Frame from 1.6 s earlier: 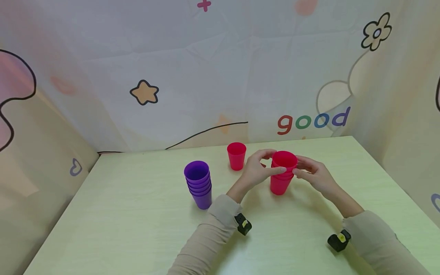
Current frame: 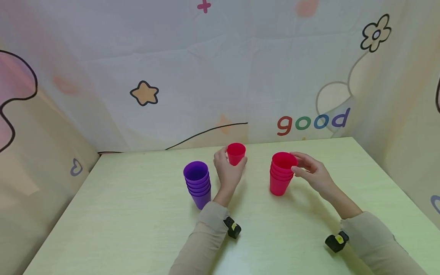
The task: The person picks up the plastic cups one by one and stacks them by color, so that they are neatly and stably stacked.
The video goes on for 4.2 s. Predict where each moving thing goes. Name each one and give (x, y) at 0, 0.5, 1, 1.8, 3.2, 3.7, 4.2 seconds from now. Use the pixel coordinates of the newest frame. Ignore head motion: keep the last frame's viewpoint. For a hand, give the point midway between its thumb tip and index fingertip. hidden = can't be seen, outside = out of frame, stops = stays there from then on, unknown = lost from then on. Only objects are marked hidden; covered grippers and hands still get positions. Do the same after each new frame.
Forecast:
red plastic cup: (236, 154) (236, 155) (236, 154) (239, 155) (253, 147) (268, 144) hidden
left hand: (238, 151) (236, 150) (237, 149) (239, 149) (252, 139) (267, 134) unknown

